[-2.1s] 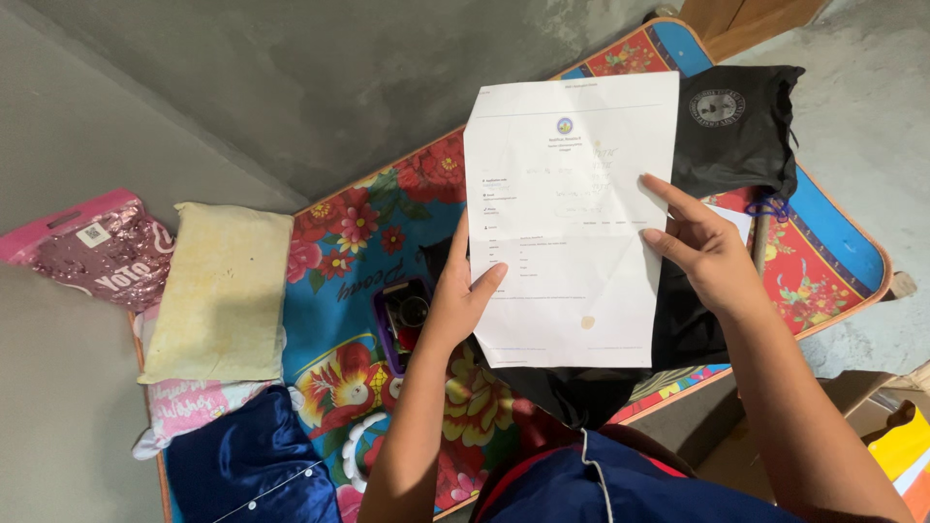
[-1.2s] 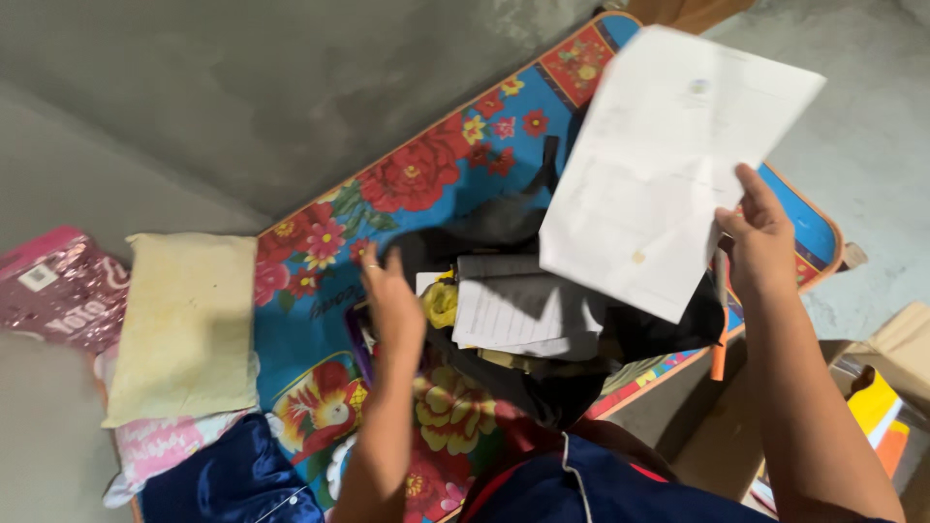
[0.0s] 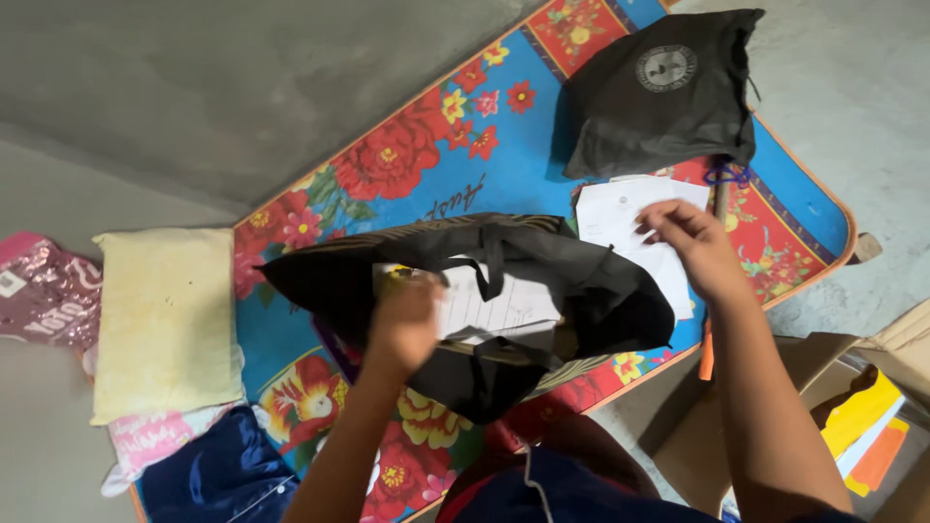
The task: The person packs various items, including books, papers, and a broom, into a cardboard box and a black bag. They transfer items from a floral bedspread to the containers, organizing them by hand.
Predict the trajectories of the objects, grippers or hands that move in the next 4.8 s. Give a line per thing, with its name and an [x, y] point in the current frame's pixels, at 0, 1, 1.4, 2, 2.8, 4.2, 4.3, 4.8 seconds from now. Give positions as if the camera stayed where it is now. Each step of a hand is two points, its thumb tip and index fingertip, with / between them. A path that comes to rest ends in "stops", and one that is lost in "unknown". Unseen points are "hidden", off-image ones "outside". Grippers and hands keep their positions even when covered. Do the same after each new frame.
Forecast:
black tote bag with striped side: [472, 308] [503, 307] [501, 300] [492, 294] [451, 300] [439, 457] stops
stack of white worksheets: [494, 302] [479, 305] [474, 299] [482, 300] [469, 306] [504, 259] [507, 260] [501, 246]
left hand: [427, 307]/[435, 293] [432, 340]/[427, 318] [426, 341]/[417, 322] [427, 333]/[411, 317] [376, 245]/[370, 215] [456, 271]/[442, 231] [452, 270]/[438, 230] [415, 272]/[404, 234]
right hand: [654, 221]/[646, 220] [505, 307]/[512, 282] [505, 289]/[499, 269] [486, 265]/[492, 242] [495, 308]/[489, 280] [548, 249]/[537, 233] [552, 250]/[541, 234] [572, 240]/[571, 209]

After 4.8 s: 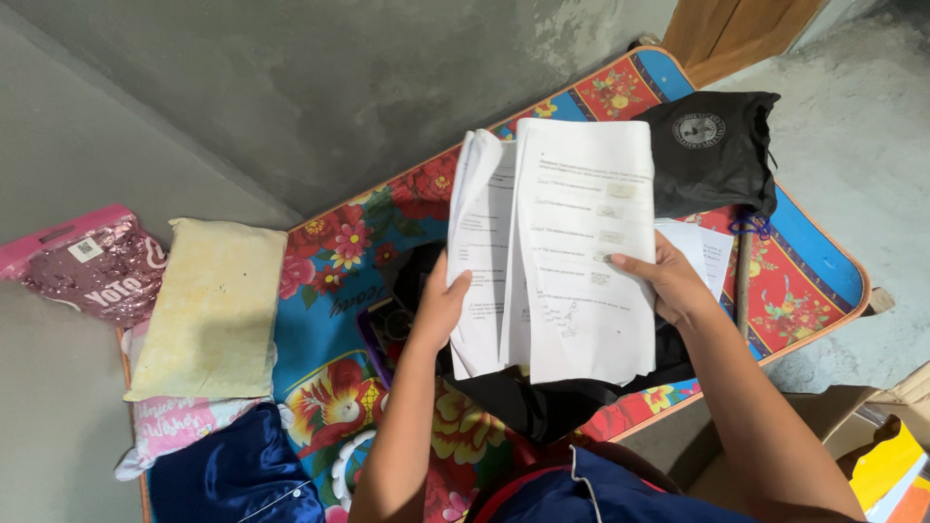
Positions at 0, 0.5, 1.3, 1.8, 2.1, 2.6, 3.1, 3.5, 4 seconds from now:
stack of white worksheets: [557, 253] [558, 236] [547, 224] [547, 215] [552, 212] [523, 219] [522, 240] stops
left hand: [470, 274]/[463, 241] [458, 268]/[452, 238] [452, 271]/[445, 243] [454, 275]/[444, 241] [456, 275]/[445, 241] [485, 276]/[476, 242] [470, 281]/[474, 249] [460, 275]/[483, 262] [454, 274]/[485, 265]
right hand: [614, 258]/[613, 234] [647, 240]/[656, 205] [636, 201]/[672, 160] [650, 189]/[679, 148] [657, 180]/[686, 133] [481, 278]/[482, 225] [467, 291]/[474, 249] [480, 316]/[459, 258] [477, 320]/[443, 279]

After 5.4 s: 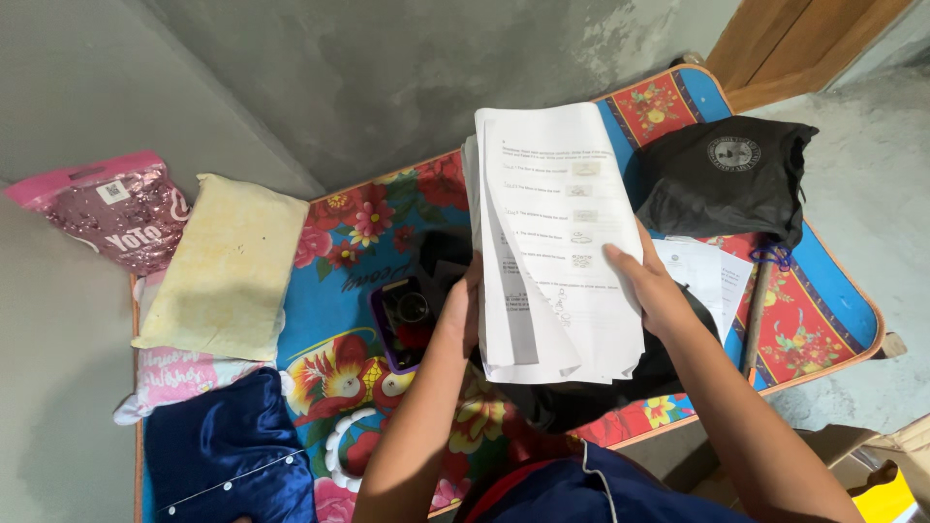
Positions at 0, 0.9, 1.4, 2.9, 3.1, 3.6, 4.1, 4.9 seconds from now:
stack of white worksheets: [555, 244] [570, 255] [562, 248] [604, 312] [597, 307] [590, 279] [597, 262] [593, 263]
left hand: [478, 254]/[512, 251] [491, 252]/[511, 251] [520, 280]/[518, 256] [577, 285]/[572, 272] [581, 276]/[571, 259] [564, 241]/[554, 223] [545, 275]/[540, 246] [519, 253]/[541, 250]
right hand: [608, 250]/[618, 213] [609, 275]/[619, 240] [620, 274]/[610, 255] [585, 263]/[571, 211] [606, 254]/[626, 177] [636, 273]/[634, 246] [644, 254]/[651, 222] [671, 232]/[688, 227]

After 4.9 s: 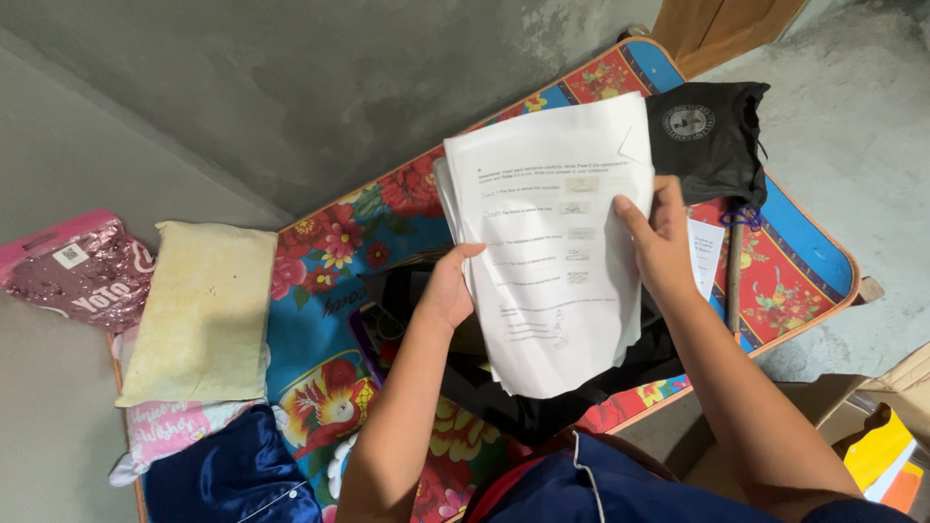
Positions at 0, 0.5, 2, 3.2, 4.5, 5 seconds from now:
black tote bag with striped side: [516, 381] [516, 381] [536, 323] [507, 332] [527, 279] [545, 283]
stack of white worksheets: [549, 243] [549, 261] [702, 232] [664, 281] stops
left hand: [477, 245]/[502, 237] [472, 244]/[501, 240] [571, 248]/[566, 214] [488, 328]/[491, 323] [462, 244]/[469, 196] [490, 245]/[505, 191]
right hand: [617, 200]/[633, 192] [593, 233]/[605, 201] [746, 310]/[753, 281] [606, 288]/[592, 295] [517, 301]/[520, 286] [517, 343]/[514, 327]

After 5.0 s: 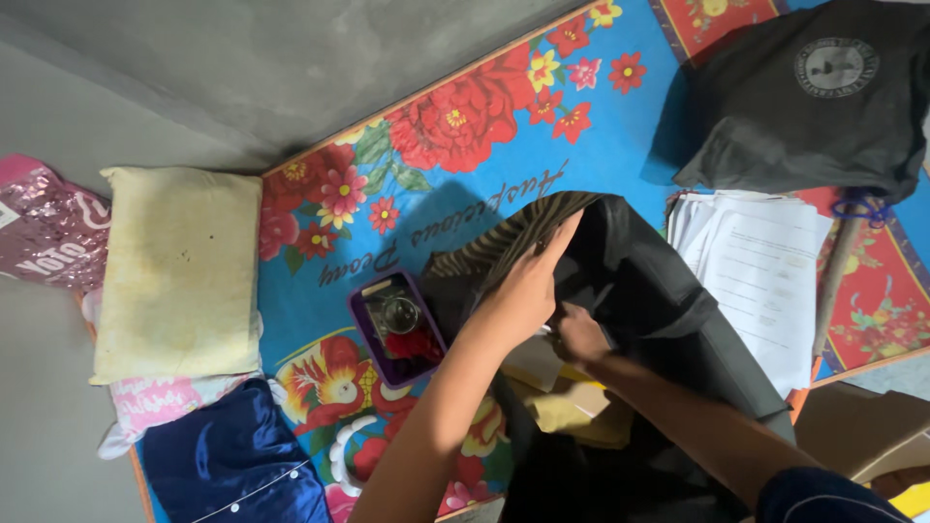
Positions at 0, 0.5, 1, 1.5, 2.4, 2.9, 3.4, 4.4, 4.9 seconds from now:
black tote bag with striped side: [618, 356] [615, 350] [613, 405] [636, 446] [611, 473] [619, 444] [609, 459] [585, 469] [577, 496]
brown folder bundled with books: [542, 282] [549, 295] [569, 341] [614, 368] [596, 374] [601, 361] [704, 381] [606, 186] [586, 170]
left hand: [541, 271]/[578, 201] [517, 266]/[551, 211] [535, 279]/[569, 226] [552, 308]/[615, 250] [537, 343]/[597, 296] [531, 301]/[592, 248] [467, 255]/[504, 220] [386, 336]/[420, 312] [404, 354]/[421, 337]
right hand: [554, 333]/[553, 312] [556, 298]/[557, 276] [551, 329]/[554, 303] [609, 318]/[622, 281] [605, 360]/[600, 356] [667, 361]/[632, 336] [896, 444]/[881, 404] [631, 277]/[638, 252] [545, 408]/[540, 362]

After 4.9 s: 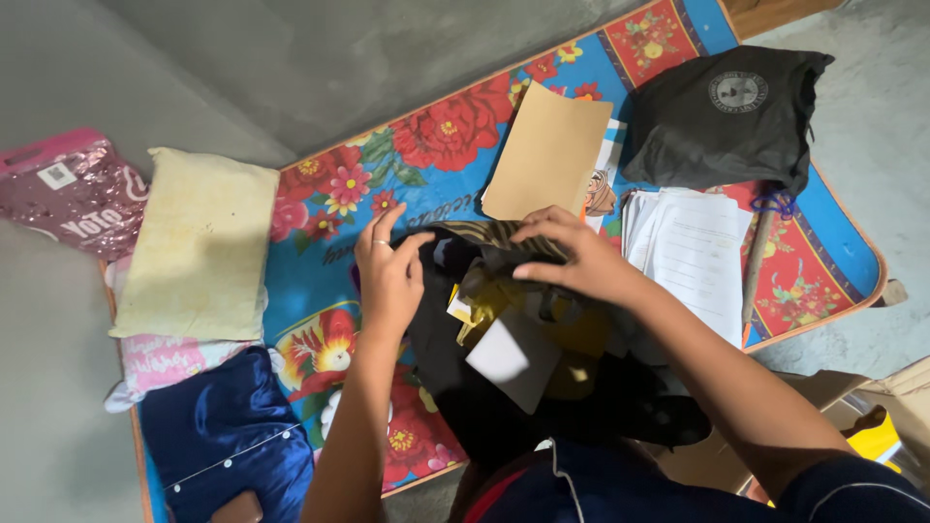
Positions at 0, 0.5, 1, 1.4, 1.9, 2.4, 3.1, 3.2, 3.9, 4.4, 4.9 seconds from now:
black tote bag with striped side: [545, 349] [560, 308] [562, 295] [547, 293] [553, 284] [553, 315] [556, 321] [552, 321] [546, 280] [533, 265] [542, 294]
small white paper sheets: [513, 360] [513, 360] [513, 360] [494, 326] [534, 314] [539, 274] [596, 151] stops
left hand: [414, 256]/[430, 237] [408, 281]/[421, 232] [427, 238]/[440, 191] [438, 256]/[451, 220] [445, 276]/[459, 251] [437, 247]/[450, 222] [451, 254]/[459, 228] [448, 259]/[456, 233] [453, 284]/[474, 238] [446, 256]/[455, 204] [453, 262]/[470, 222]
right hand: [521, 275]/[518, 243] [591, 180]/[587, 172] [588, 195]/[585, 181] [500, 330]/[484, 310] [476, 323]/[461, 311] [573, 252]/[566, 240] [646, 180]/[644, 165] [588, 230]/[575, 234] [532, 287]/[535, 277] [530, 305]/[532, 287] [528, 308]/[532, 280]

